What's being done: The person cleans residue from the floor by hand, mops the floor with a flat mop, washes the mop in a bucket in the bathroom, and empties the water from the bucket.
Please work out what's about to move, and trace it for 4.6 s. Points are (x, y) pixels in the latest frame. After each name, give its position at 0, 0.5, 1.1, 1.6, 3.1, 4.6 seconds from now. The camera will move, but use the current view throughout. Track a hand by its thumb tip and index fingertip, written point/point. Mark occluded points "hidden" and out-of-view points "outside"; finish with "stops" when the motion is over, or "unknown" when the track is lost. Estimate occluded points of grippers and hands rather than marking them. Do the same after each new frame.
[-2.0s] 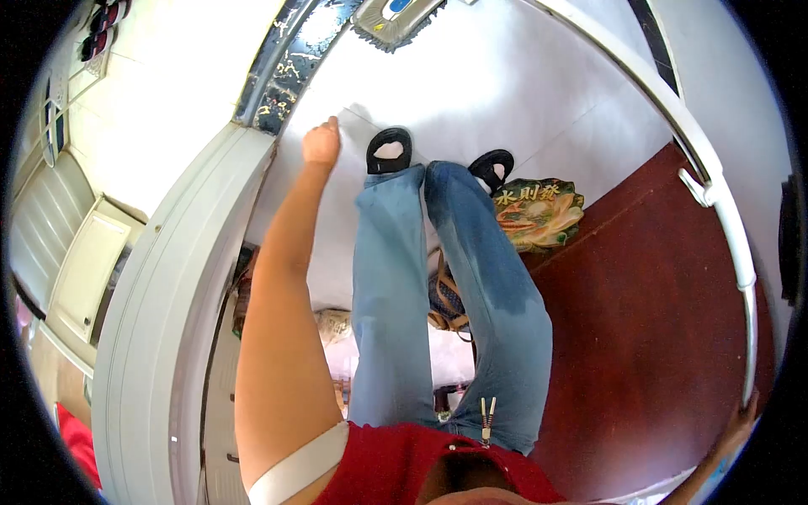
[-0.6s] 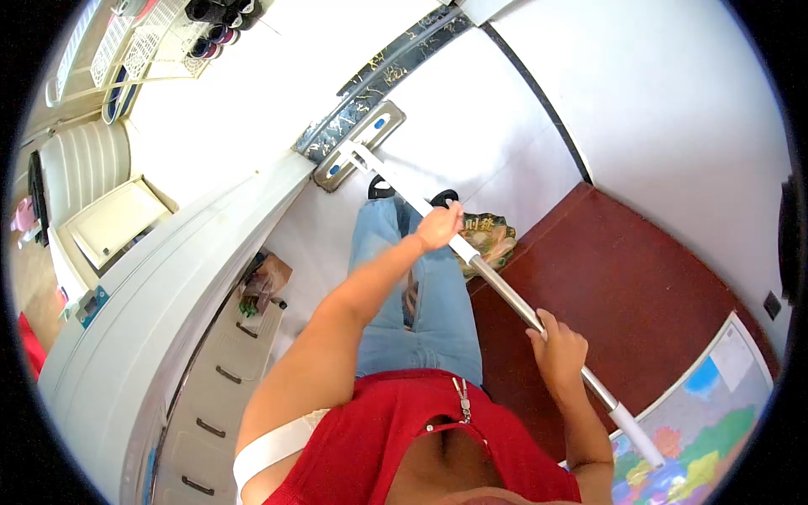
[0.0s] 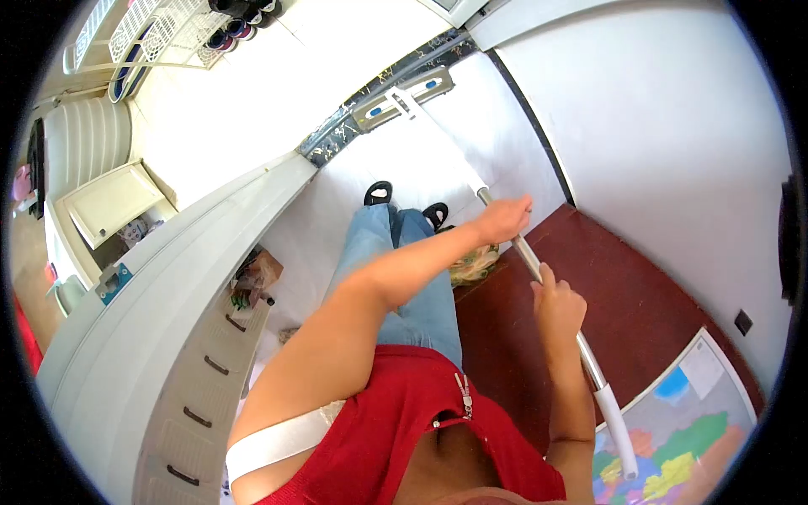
flat mop with white and metal handle: (495, 208) (430, 201) (392, 35) (213, 66) hidden hidden
left hand: (528, 214)/(525, 206) (487, 211)/(483, 203) (393, 34)/(388, 33) (209, 59)/(211, 61) (57, 157)/(59, 154) unknown
right hand: (536, 283)/(548, 265) (509, 291)/(519, 271) (629, 50)/outside (330, 6)/outside unknown

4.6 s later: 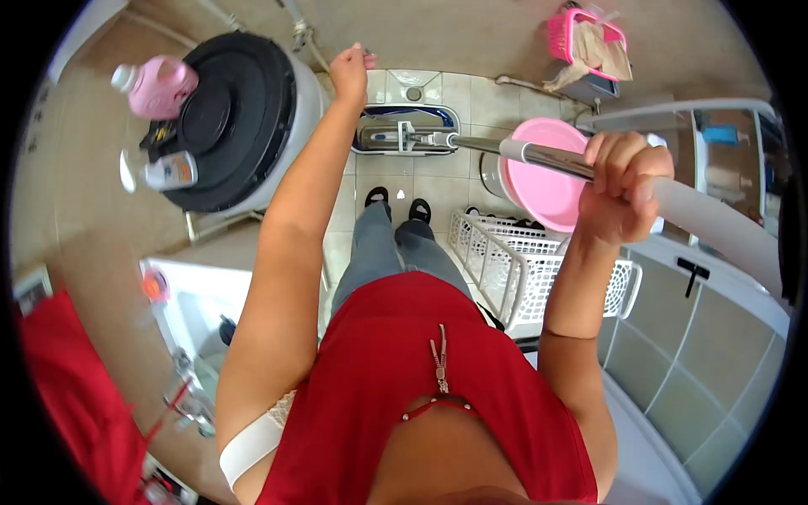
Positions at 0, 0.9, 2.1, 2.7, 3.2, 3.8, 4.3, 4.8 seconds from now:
flat mop with white and metal handle: (505, 148) (506, 55) outside outside (547, 61) (498, 196) (472, 249) (455, 280)
left hand: (357, 44)/(367, 52) (499, 21)/(510, 37) outside outside (563, 61)/(560, 63) (498, 208)/(502, 203) (471, 250)/(477, 243) (455, 292)/(459, 287)
right hand: (641, 191)/(631, 182) (521, 25)/(558, 34) (700, 101)/(698, 96) (673, 72)/(677, 76) (681, 26)/(706, 35) (603, 330)/(633, 299) (517, 360)/(536, 353) (475, 383)/(487, 375)

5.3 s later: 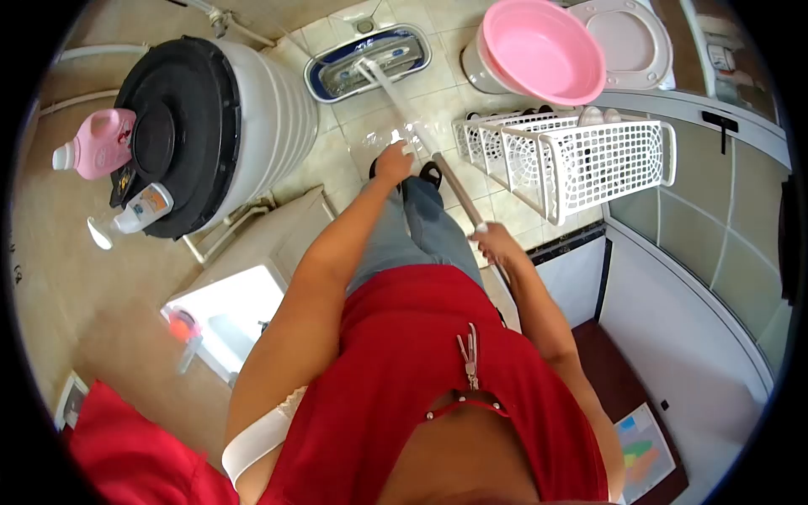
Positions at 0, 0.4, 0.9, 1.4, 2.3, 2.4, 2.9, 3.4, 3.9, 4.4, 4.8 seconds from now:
flat mop with white and metal handle: (432, 151) (445, 165) (462, 168) (479, 169) (441, 183) (440, 187) (440, 210) (463, 218) (475, 225) (480, 219) (477, 201)
left hand: (411, 155)/(404, 143) (435, 129)/(412, 128) (462, 136)/(439, 133) (462, 134)/(465, 137) (436, 143)/(430, 151) (430, 146)/(427, 154) (433, 184)/(451, 201) (479, 226)/(479, 229) (503, 238)/(486, 236) (480, 202)/(477, 205) (455, 154)/(451, 155)
right hand: (470, 239)/(474, 240) (492, 300)/(507, 293) (514, 327)/(531, 312) (513, 229)/(513, 209) (480, 284)/(497, 267) (485, 288)/(500, 270) (498, 307)/(509, 281) (524, 318)/(532, 291) (530, 320)/(536, 296) (546, 331)/(550, 307) (567, 361)/(574, 332)

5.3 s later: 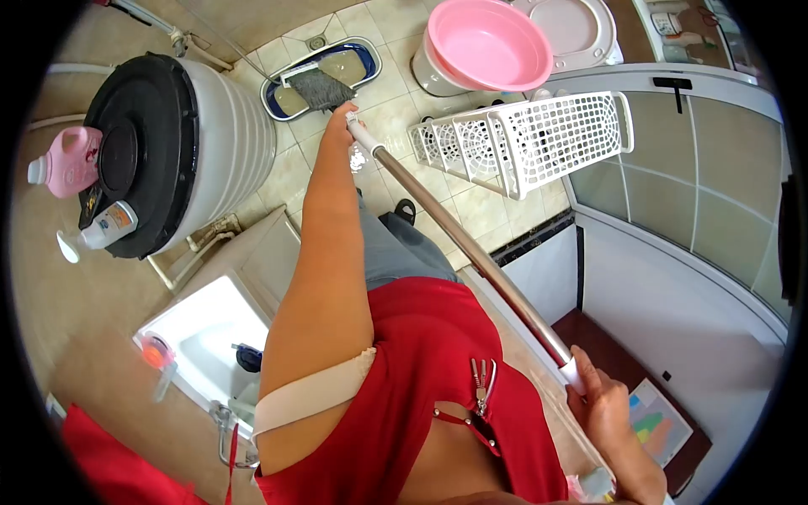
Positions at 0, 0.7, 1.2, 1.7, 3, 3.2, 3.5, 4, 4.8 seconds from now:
flat mop with white and metal handle: (410, 183) (506, 9) outside outside (388, 44) stops
blue and white oblong mop bucket: (321, 78) (321, 78) (321, 78) (321, 78) (319, 78) (321, 87) (321, 87) (316, 87) (314, 60)
left hand: (355, 104)/(350, 105) outside/(410, 11) unknown

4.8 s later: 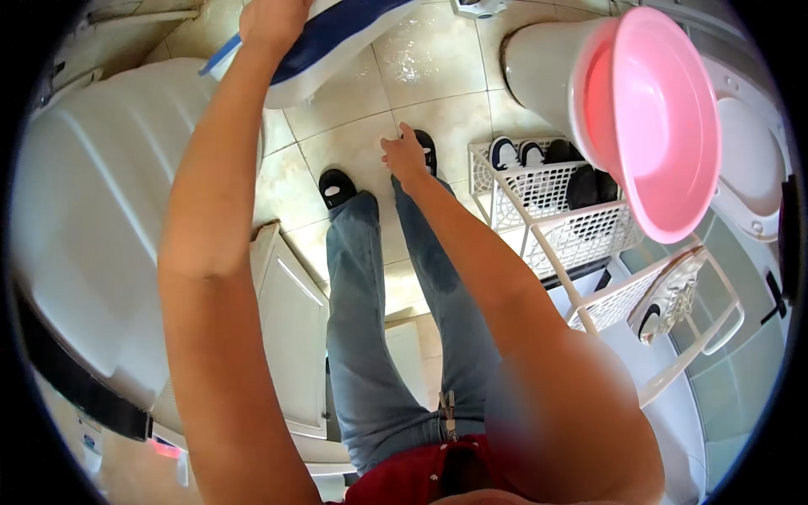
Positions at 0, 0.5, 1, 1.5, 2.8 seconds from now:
blue and white oblong mop bucket: (322, 44) (320, 23) (323, 23) (326, 2) outside
left hand: outside outside (235, 12)/(239, 24) (295, 45)/(294, 36) unknown
right hand: (380, 145)/(378, 138) (400, 131)/(410, 123) (415, 117)/(416, 113) (412, 120)/(412, 116) (380, 120)/(373, 118)

